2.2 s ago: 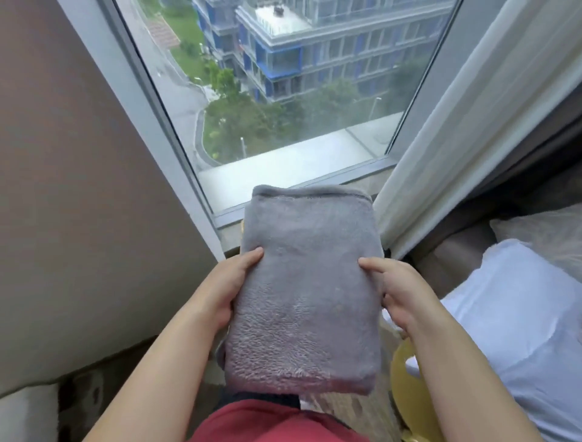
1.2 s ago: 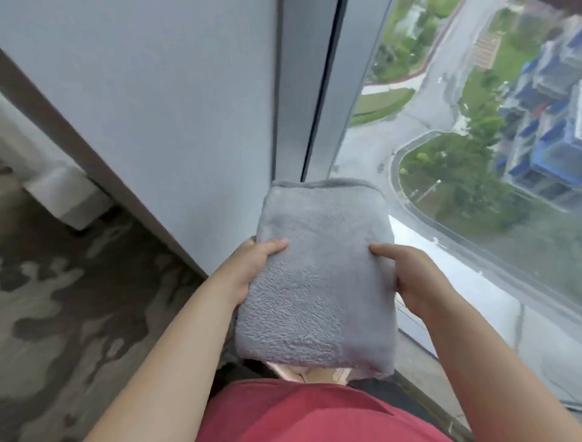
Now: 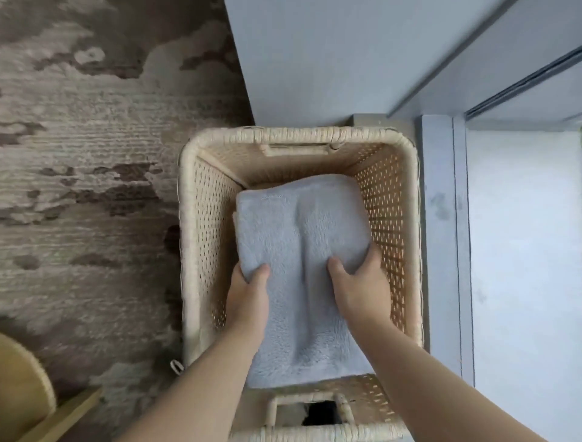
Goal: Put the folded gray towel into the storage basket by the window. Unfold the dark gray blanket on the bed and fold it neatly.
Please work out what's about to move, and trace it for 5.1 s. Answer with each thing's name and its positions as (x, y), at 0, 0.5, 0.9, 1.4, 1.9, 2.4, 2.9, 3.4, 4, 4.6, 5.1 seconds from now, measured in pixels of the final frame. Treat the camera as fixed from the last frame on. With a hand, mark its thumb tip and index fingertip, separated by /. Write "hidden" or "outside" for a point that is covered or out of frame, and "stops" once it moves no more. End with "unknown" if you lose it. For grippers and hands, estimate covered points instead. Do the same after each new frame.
folded light gray towel: (305, 278) (295, 249) (294, 254) (296, 258) (294, 256) (293, 265) (293, 265) (293, 265) hidden hidden hidden
left hand: (268, 263)/(263, 253) (266, 240)/(248, 221) (282, 239)/(273, 216) (286, 240)/(275, 217) (288, 300)/(284, 274) (285, 324)/(284, 310) unknown
right hand: (332, 252)/(368, 237) (320, 252)/(340, 234) (311, 242)/(321, 220) (310, 240)/(322, 220) (305, 226)/(309, 199) (325, 289)/(328, 258) unknown

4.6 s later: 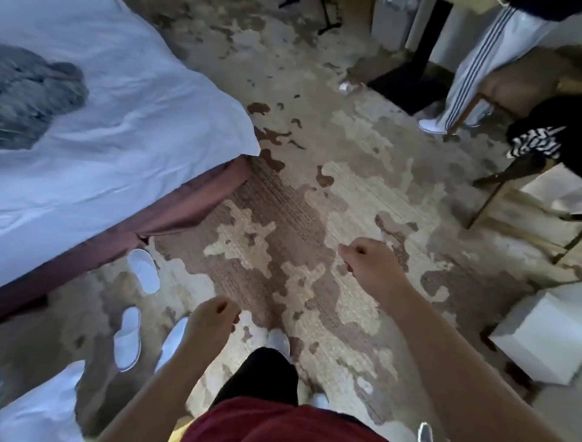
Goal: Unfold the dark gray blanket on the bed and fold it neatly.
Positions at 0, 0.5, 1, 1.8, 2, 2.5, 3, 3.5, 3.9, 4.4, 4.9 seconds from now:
dark gray ribbed blanket: (32, 96) (32, 96) (32, 96) (32, 96) (32, 96) (18, 96) (34, 70) (31, 29) outside (72, 44) (50, 10)
left hand: (234, 305)/(235, 323) (276, 100)/(277, 108) (246, 58)/(251, 60) outside (128, 46)/(133, 48) (125, 71)/(124, 68) (80, 57)/(86, 69) (93, 11)/outside outside (106, 21)/(106, 27) outside
right hand: (338, 244)/(350, 266) (348, 133)/(354, 141) (300, 25)/(307, 25) outside (137, 4)/(142, 0) (57, 68)/(50, 72) (122, 53)/(122, 49) (77, 10)/(58, 7) outside (101, 13)/(102, 21) outside

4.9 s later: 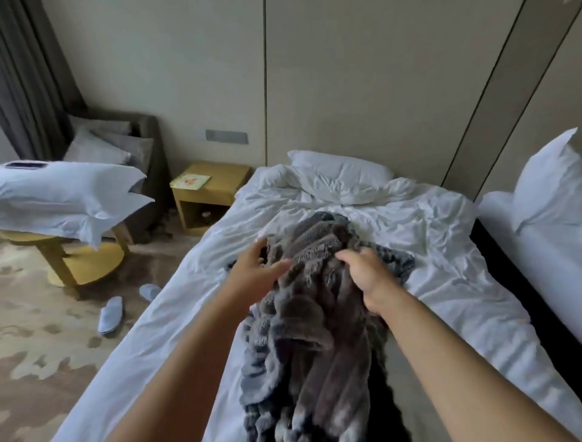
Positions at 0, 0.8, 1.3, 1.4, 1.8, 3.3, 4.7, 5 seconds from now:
dark gray ribbed blanket: (314, 328) (327, 278) (328, 260) (328, 266) (332, 274) (344, 319) (315, 306) (310, 346)
left hand: (293, 259)/(273, 235) (316, 181)/(329, 163) (244, 168)/(257, 168) (279, 152)/(293, 168) (329, 208)/(327, 181) (303, 245)/(289, 199) (297, 331)/(297, 330) (280, 398)/(276, 393)
right hand: (331, 252)/(332, 262) (337, 218)/(342, 210) (443, 192)/(430, 194) (399, 171)/(395, 168) (351, 174)/(357, 168) (460, 275)/(451, 271) (344, 342)/(343, 340) (347, 423)/(350, 422)

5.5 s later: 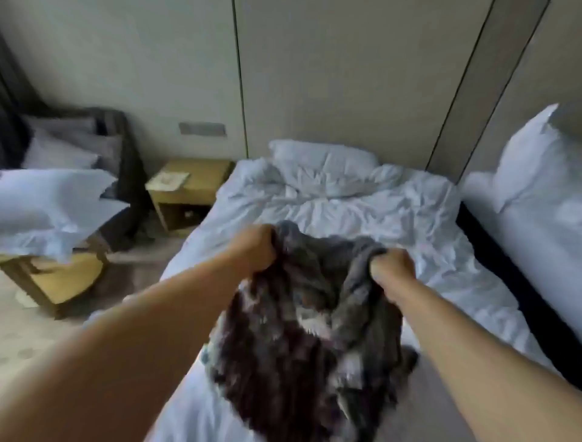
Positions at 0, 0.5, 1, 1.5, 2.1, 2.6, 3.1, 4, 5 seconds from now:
dark gray ribbed blanket: (309, 333) outside (393, 245) (372, 329) (365, 338) (365, 304) (331, 268) (318, 271) (304, 274)
left hand: (275, 244)/(279, 236) outside (270, 208)/(259, 189) outside outside (264, 321)/(274, 298) (280, 273)/(309, 284) (273, 259)/(271, 291) (151, 212)/(165, 210)
right hand: (372, 255)/(372, 256) outside (547, 229)/(521, 236) outside outside (492, 406)/(491, 404) (286, 292)/(277, 287) (319, 278)/(308, 270) (399, 347)/(397, 342)

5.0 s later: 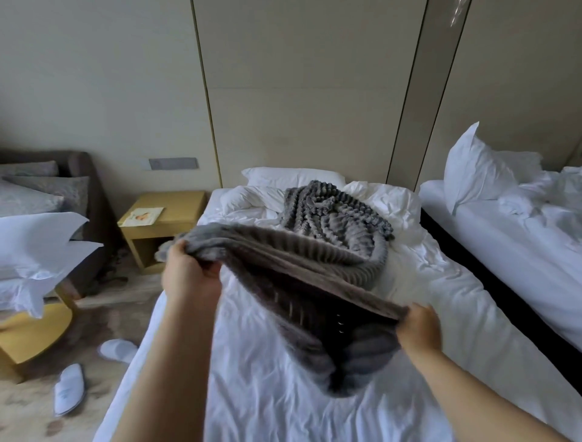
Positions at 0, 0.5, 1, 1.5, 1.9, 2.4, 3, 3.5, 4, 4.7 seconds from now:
dark gray ribbed blanket: (323, 273) (325, 306) (326, 330) (333, 322) (331, 342) (333, 329) (345, 101) (320, 281) (312, 367) outside

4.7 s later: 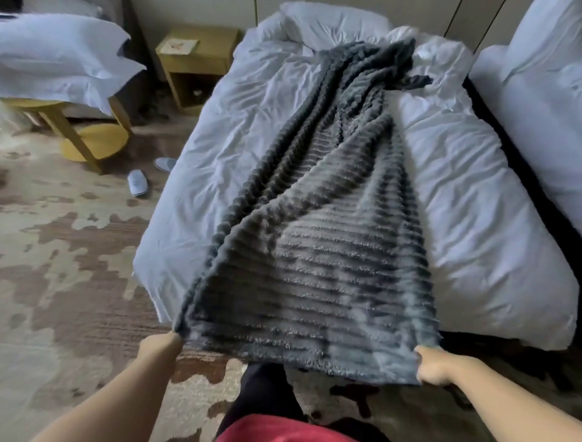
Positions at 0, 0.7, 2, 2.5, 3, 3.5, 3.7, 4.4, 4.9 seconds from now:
dark gray ribbed blanket: (332, 196) (323, 156) (323, 152) (314, 118) (295, 150) (304, 137) (280, 133) (307, 136) (314, 124)
left hand: (178, 341)/(177, 349) (255, 206)/(254, 205) (290, 220)/(296, 210) (260, 195)/(265, 195) (250, 214)/(246, 218) (275, 215)/(270, 221) (234, 185)/(233, 191) (243, 178)/(233, 180) (278, 158)/(274, 165)
right hand: (419, 376)/(416, 352) (307, 201)/(305, 204) (315, 206)/(313, 215) (310, 167)/(310, 161) (266, 181)/(254, 182) (281, 173)/(282, 175) (253, 151)/(238, 155) (287, 167)/(287, 163) (300, 137)/(295, 138)

